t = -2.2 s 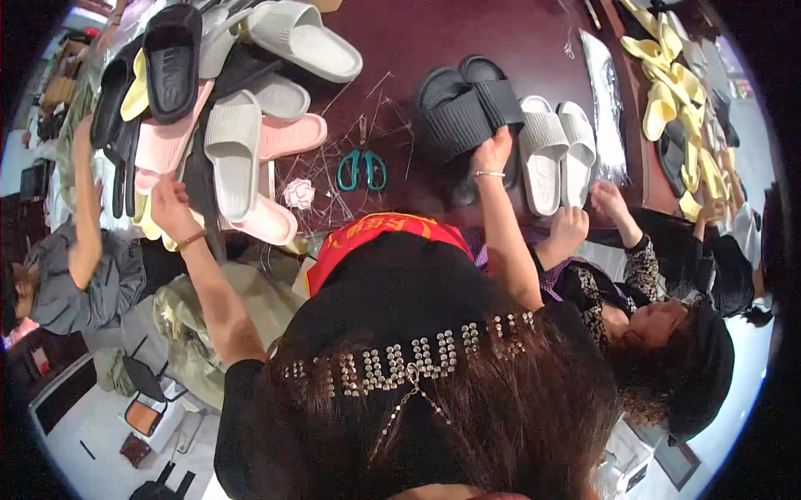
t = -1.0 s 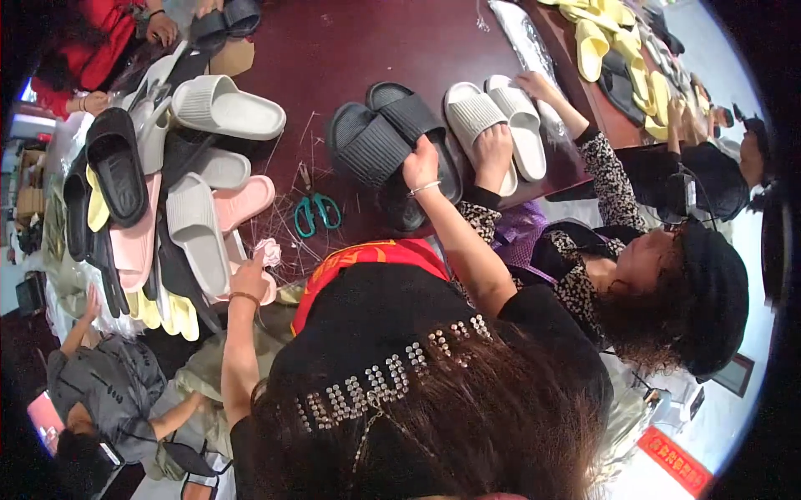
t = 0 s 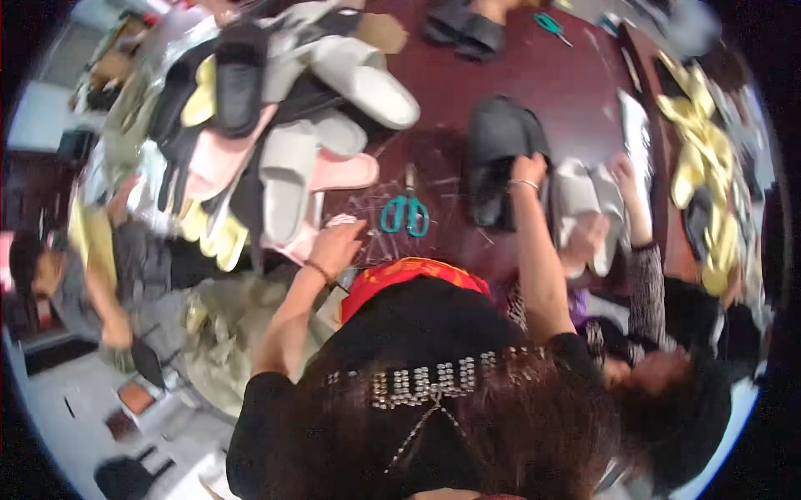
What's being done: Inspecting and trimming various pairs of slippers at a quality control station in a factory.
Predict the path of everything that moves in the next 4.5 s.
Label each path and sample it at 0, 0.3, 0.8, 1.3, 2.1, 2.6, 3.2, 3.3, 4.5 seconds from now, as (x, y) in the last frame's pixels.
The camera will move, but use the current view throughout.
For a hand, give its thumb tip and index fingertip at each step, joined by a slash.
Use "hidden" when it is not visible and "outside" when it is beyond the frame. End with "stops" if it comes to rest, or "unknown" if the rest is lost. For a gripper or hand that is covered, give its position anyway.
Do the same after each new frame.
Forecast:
pair of black slippers: (507, 156) (517, 154) (525, 151) stops
black ribbed slipper: (239, 77) (239, 77) (239, 77) (241, 56) (354, 138) (414, 180) (423, 188) (425, 187) (467, 177)
black ribbed slipper: (178, 90) (178, 90) (170, 101) (190, 88) (346, 33) (470, 182) (472, 172) (473, 171) (529, 168)
teal-handled scissors: (405, 210) (405, 210) (405, 210) (405, 210) (405, 210) (405, 210) (388, 215) (389, 215) (381, 206)
left hand: (357, 243)/(361, 222) (349, 240)/(350, 221) (215, 78)/(194, 63) (223, 50)/(214, 65) (297, 100)/(293, 94) (448, 201)/(444, 171) (384, 232)/(386, 224) (385, 231)/(388, 223) (374, 214)/(374, 191)
right hand: (522, 158)/(523, 160) (530, 139)/(539, 146) (534, 144)/(545, 146) (524, 156)/(537, 154) (424, 184)/(445, 143) (480, 205)/(498, 190) (443, 176)/(458, 174) (445, 175)/(459, 174) (496, 200)/(508, 181)

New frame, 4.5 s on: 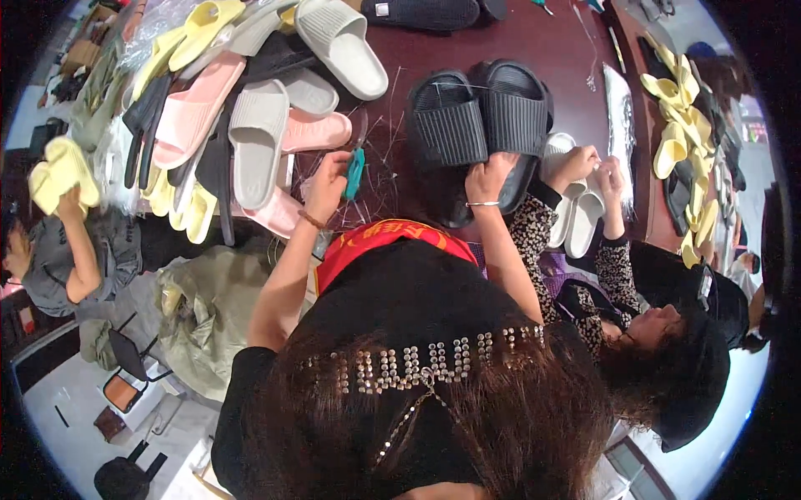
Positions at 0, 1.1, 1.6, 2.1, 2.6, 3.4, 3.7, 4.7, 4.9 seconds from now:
black ribbed slipper: (447, 137) (420, 142) (397, 149) (405, 150) (434, 121) (500, 130) hidden hidden hidden
black ribbed slipper: (513, 127) (482, 120) (452, 120) (465, 119) (506, 102) (524, 112) hidden hidden hidden
teal-handled scissors: (355, 166) (331, 174) (345, 176) (321, 163) (376, 184) (365, 189) stops
red-bordered white sticker: hidden hidden hidden hidden hidden hidden (505, 207) (471, 184) (469, 180)
left hand: (348, 175)/(348, 151) (345, 179)/(344, 151) (357, 176)/(380, 158) (336, 163)/(343, 144) (377, 180)/(371, 165) (286, 150)/(288, 144) (329, 164)/(330, 160) (468, 202)/(460, 190) (464, 197)/(461, 188)
right hand: (478, 160)/(490, 141) (455, 163)/(461, 148) (431, 167)/(428, 135) (441, 167)/(443, 137) (462, 138)/(477, 124) (523, 121)/(521, 107) unknown

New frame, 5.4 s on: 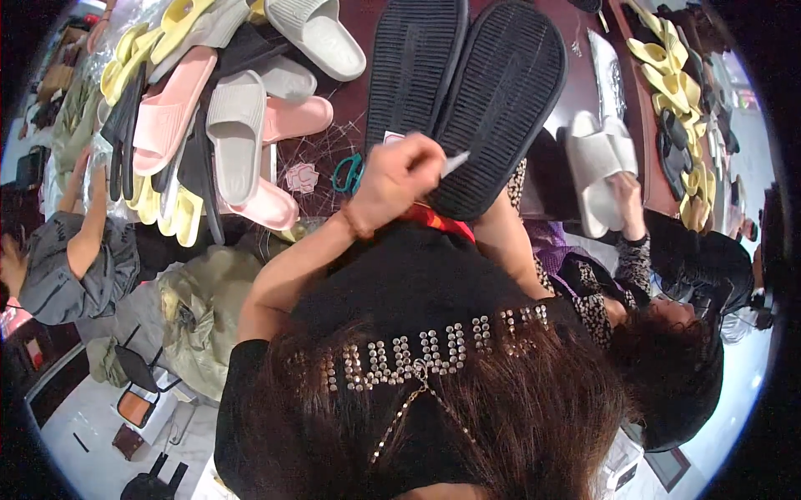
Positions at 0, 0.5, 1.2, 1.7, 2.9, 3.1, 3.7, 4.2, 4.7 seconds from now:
black ribbed slipper: hidden hidden hidden hidden hidden hidden (410, 172) (396, 161) (379, 115)
black ribbed slipper: hidden hidden hidden hidden hidden hidden (444, 125) (435, 125) (448, 71)
red-bordered white sticker: (454, 162) (314, 172) hidden hidden hidden hidden hidden hidden hidden
red-bordered white sticker: (393, 136) (393, 136) (396, 148) (397, 144) (308, 175) hidden hidden hidden hidden
left hand: (435, 162)/(435, 159) (302, 176)/(298, 173) (396, 160)/(390, 149) (395, 159)/(389, 152) (306, 180)/(307, 171) (298, 167)/(298, 161) (392, 149)/(386, 126) (373, 141)/(372, 118) (314, 136)/(308, 124)

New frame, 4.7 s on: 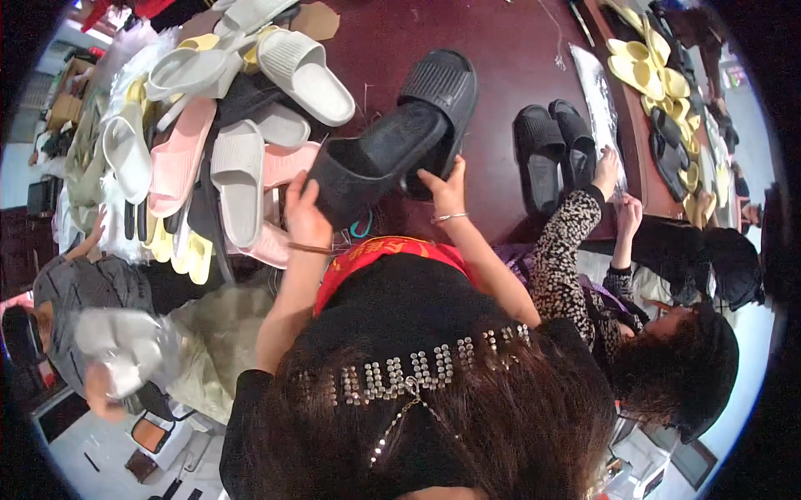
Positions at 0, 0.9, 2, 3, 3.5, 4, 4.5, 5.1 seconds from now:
black ribbed slipper: (376, 156) (483, 101) (504, 98) stops
black ribbed slipper: (438, 106) (514, 72) (531, 79) (531, 79) (531, 79) (531, 79) (531, 79) hidden
teal-handled scissors: (358, 226) (358, 226) (358, 226) (358, 226) (358, 226) (359, 212) (382, 174) (429, 146)
light grey ribbed slipper: (128, 152) (128, 152) (134, 155) (410, 154) (404, 168) stops
light grey ribbed slipper: (190, 71) (190, 71) (183, 75) (468, 156) (462, 163) (466, 160) (472, 161) (473, 167)
left hand: (314, 181)/(308, 168) (341, 178)/(349, 165) (142, 173)/(141, 167) (408, 204)/(395, 194) (348, 217)/(343, 199) (356, 216)/(349, 195) (389, 175)/(396, 164) (441, 150)/(443, 145)
right hand: (423, 173)/(446, 154) (497, 123)/(506, 111) (230, 56)/(235, 54) (457, 224)/(466, 210) (454, 190)/(473, 168) (419, 162)/(457, 146) (433, 158)/(471, 149) (437, 178)/(464, 155)

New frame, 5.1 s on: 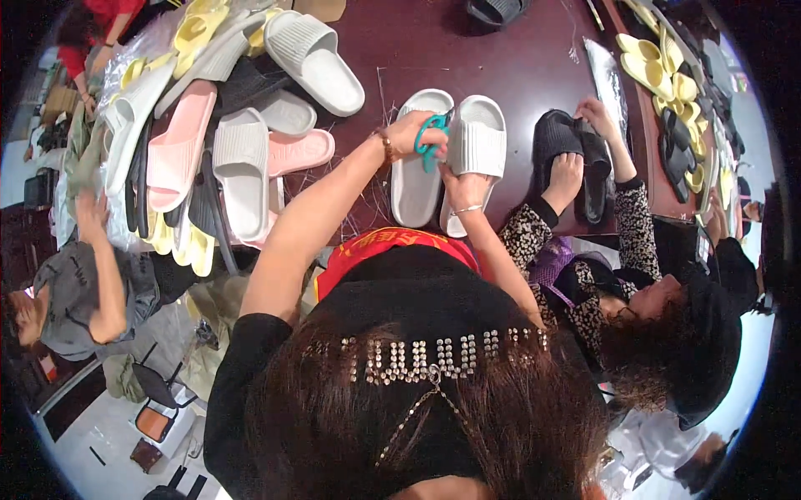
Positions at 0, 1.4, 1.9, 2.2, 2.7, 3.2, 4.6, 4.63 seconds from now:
teal-handled scissors: (433, 135) hidden (341, 197) stops
light grey ribbed slipper: (418, 162) (418, 162) (418, 162) (418, 162) (354, 167) (397, 125) (431, 102) (429, 105)
light grey ribbed slipper: (474, 156) (479, 165) (469, 160) (444, 134) (440, 132) (451, 128) (506, 124) (505, 125)
left hand: (445, 139)/(446, 134) (410, 201)/(410, 202) (229, 188)/(240, 188) (261, 196)/(263, 187) (318, 163)/(320, 153) (303, 165)/(308, 154) (392, 151)/(388, 139) (392, 152)/(387, 140)
right hand: (439, 165)/(466, 144) (419, 164)/(433, 145) (463, 145)/(477, 141) (430, 134)/(436, 123) (384, 158)/(384, 142) (428, 120)/(445, 117) (468, 145)/(453, 137) (468, 147)/(453, 139)

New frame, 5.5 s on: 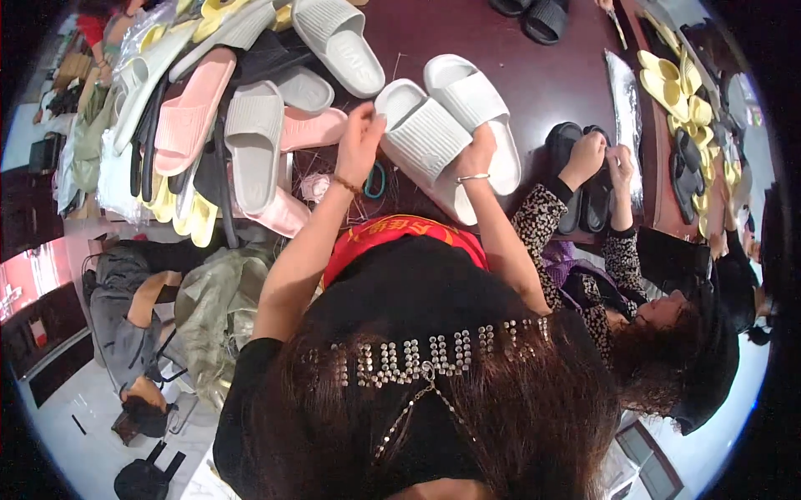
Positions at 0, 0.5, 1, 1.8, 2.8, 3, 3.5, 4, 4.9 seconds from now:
light grey ribbed slipper: (428, 147) (409, 171) (383, 143) (442, 133) (521, 141) stops
light grey ribbed slipper: (476, 115) (445, 132) (495, 101) (489, 87) (541, 98) stops
pair of light grey slippers: (225, 40) (225, 40) (225, 40) (225, 40) (225, 40) (243, 28) outside (361, 21) (396, 118)
left hand: (379, 125)/(379, 118) (359, 144)/(358, 133) (305, 181)/(306, 143) (414, 174)/(403, 144) (223, 63)/(218, 53) (211, 47)/(205, 36) (234, 5)/(225, 3) (287, 31)/(298, 30) (390, 124)/(391, 121)
right hand: (460, 128)/(471, 113) (471, 167)/(495, 143) (481, 151)/(486, 140) (453, 158)/(467, 138) (551, 151)/(556, 148) (545, 155)/(550, 149) (482, 129)/(483, 119) (411, 63)/(456, 42) (418, 128)/(411, 121)

